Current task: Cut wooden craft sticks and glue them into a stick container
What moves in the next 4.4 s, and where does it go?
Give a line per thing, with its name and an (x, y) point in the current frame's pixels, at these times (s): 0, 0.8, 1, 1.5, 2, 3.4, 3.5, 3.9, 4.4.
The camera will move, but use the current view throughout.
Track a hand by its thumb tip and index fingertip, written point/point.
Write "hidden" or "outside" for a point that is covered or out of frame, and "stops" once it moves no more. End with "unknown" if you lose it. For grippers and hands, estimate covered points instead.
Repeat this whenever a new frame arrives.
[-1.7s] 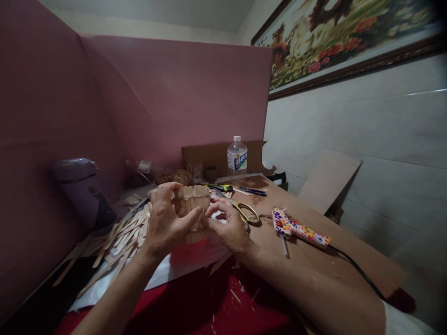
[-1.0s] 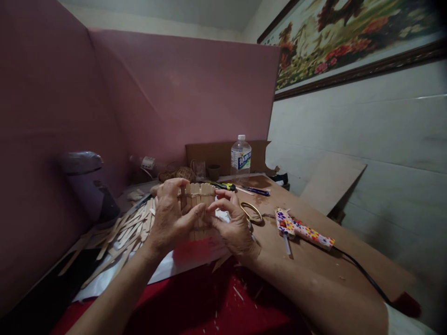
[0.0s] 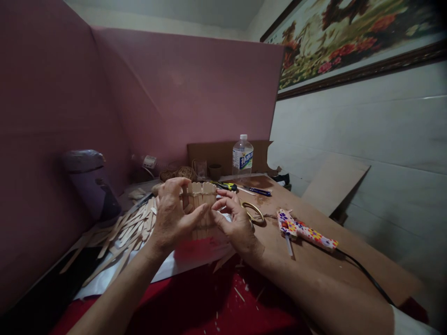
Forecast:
right hand: (211, 210)/(213, 212) (214, 209)/(214, 217) (213, 207)/(213, 214) (204, 203)/(206, 206) (201, 202)/(203, 204) (208, 212)/(202, 213) (209, 212)/(203, 213) (210, 212)/(202, 211) (215, 219)/(201, 207)

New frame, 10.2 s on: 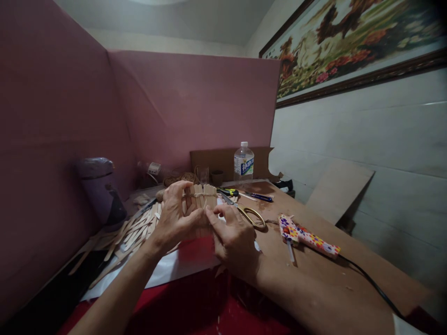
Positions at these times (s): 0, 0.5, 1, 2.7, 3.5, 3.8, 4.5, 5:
left hand: (201, 207)/(193, 188) (205, 209)/(194, 187) (208, 209)/(194, 188) (198, 203)/(194, 185) (189, 194)/(195, 188) (190, 196)/(195, 187) (206, 210)/(196, 188) (206, 212)/(200, 190)

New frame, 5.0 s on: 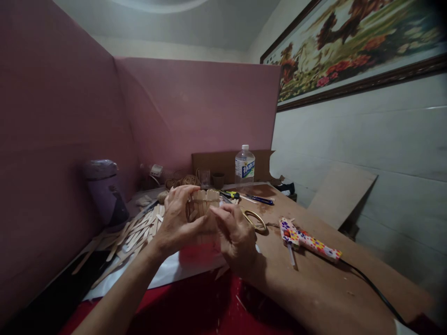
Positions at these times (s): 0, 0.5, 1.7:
craft stick container with red interior: (199, 216) (203, 218) (186, 206)
left hand: (207, 213)/(201, 192) (209, 215)/(205, 193) (188, 201)/(182, 188)
right hand: (220, 223)/(209, 208) (219, 220)/(213, 220) (233, 201)/(228, 202)

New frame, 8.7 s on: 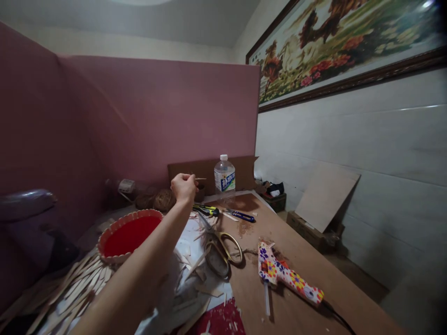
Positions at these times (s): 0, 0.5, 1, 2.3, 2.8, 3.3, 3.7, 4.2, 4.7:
wooden craft stick: hidden (205, 234) (189, 244) (177, 253) (175, 259) (183, 258) (182, 256) (184, 267) (184, 271)

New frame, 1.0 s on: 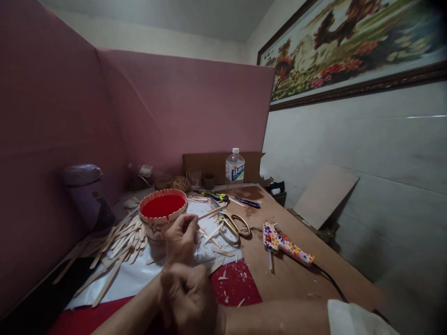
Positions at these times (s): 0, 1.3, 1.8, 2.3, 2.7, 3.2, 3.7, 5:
wooden craft stick: (211, 213) (203, 218) (203, 221) (207, 222) (206, 222) (208, 229) stops
left hand: (199, 218)/(198, 220) (200, 220)/(202, 225) (205, 223)/(203, 233) (211, 225)/(209, 232) (208, 231)/(210, 229) (213, 226)/(207, 238) (213, 228)/(209, 240) (212, 230)/(209, 241)

